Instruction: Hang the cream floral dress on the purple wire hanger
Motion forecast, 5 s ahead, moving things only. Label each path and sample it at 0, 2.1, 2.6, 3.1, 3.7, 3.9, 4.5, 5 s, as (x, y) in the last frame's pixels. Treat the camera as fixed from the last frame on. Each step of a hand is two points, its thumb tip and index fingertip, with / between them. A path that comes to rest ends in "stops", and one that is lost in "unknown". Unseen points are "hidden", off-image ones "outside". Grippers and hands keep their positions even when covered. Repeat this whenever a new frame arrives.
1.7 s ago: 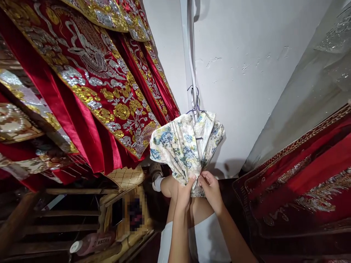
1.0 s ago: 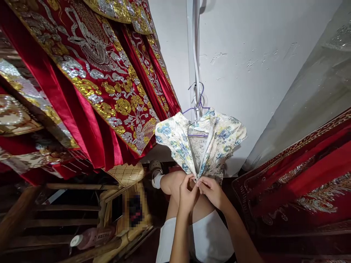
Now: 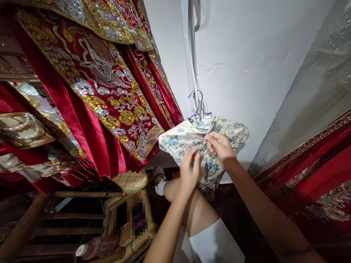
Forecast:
cream floral dress: (203, 146) (222, 204) (197, 163) (204, 161) (200, 163) (202, 162) (216, 161) (209, 154)
purple wire hanger: (200, 119) (200, 119) (200, 119) (200, 119) (207, 129) (203, 127) (204, 122) (201, 118)
left hand: (198, 156)/(201, 150) (207, 193)/(209, 191) (168, 153)/(164, 157) (177, 149)/(171, 155) (185, 126)/(187, 119) (178, 124)/(185, 122) (179, 116)/(178, 115) (166, 135)/(164, 134)
right hand: (204, 135)/(205, 141) (202, 190)/(216, 194) (214, 137)/(209, 131) (223, 135)/(223, 138) (221, 154)/(212, 146) (232, 144)/(228, 126) unknown

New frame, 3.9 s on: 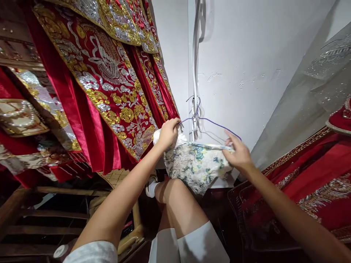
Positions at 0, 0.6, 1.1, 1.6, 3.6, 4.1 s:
cream floral dress: (196, 164) (210, 164) (203, 157) (207, 152) (194, 164) (204, 159)
left hand: (176, 126)/(183, 124) (177, 118)/(177, 116) (163, 134)/(161, 134) (159, 130)/(162, 127) (192, 186)/(196, 178) (191, 181)/(183, 176)

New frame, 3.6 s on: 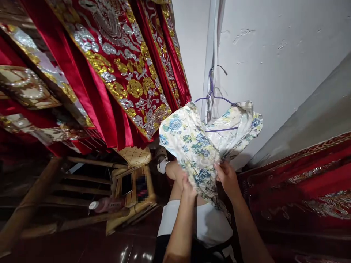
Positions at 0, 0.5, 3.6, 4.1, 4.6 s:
cream floral dress: (206, 148) (217, 144) (222, 179) (216, 160) (202, 153)
left hand: (202, 169)/(207, 161) (200, 164)/(193, 158) (233, 164)/(236, 170) (205, 166)/(200, 166) (172, 147)/(172, 150)
right hand: (214, 163)/(218, 170) (237, 162)/(235, 171) (226, 140)/(211, 154) (219, 142)/(220, 140) (228, 137)/(220, 133)

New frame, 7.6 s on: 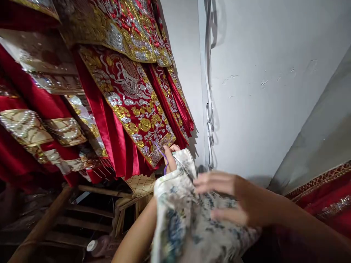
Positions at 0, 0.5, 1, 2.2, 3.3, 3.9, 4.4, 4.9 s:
cream floral dress: (195, 216) (210, 174) (217, 160) (215, 160) (224, 160) (214, 156) (223, 203) (226, 192)
purple wire hanger: (166, 162) (221, 139) (214, 130) (207, 138) stops
left hand: (171, 143)/(186, 156) (189, 155)/(206, 157) (213, 185)/(207, 173) (223, 208)/(217, 201) (217, 143)/(219, 148) (168, 161)/(167, 158) (206, 197)/(200, 202) (211, 189)/(212, 176)
right hand: (214, 212)/(195, 188) (239, 161)/(243, 137) (221, 179)/(221, 156) (218, 204)/(219, 216) (222, 146)/(220, 156) (225, 178)/(227, 189) (222, 201)/(224, 210) (226, 163)/(213, 171)

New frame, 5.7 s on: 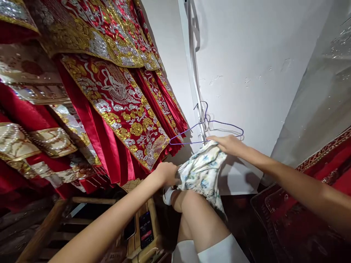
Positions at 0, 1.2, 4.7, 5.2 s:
cream floral dress: (203, 172) (207, 168) (196, 166) (199, 166)
left hand: (179, 182)/(175, 180) (172, 143)/(175, 137) (200, 192)/(196, 182) unknown
right hand: (220, 145)/(208, 140) (231, 158)/(225, 156) (213, 186)/(209, 183) (214, 187)/(215, 194)

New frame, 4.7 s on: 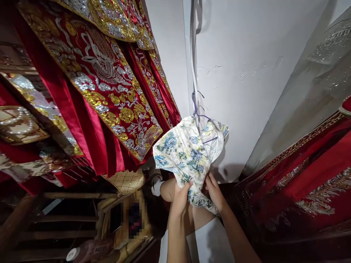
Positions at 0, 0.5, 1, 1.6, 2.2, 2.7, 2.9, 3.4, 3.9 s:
cream floral dress: (189, 157) (192, 157) (202, 148) (213, 152) (208, 153) (191, 151) (202, 158) (206, 181) (213, 189)
right hand: (205, 175)/(201, 173) (206, 176)/(206, 183) (206, 179)/(206, 186) (198, 135)/(197, 140) (206, 135)/(207, 141) (202, 168)/(203, 175) (203, 182)/(206, 189) (213, 166)/(203, 175) (208, 172)/(202, 172)

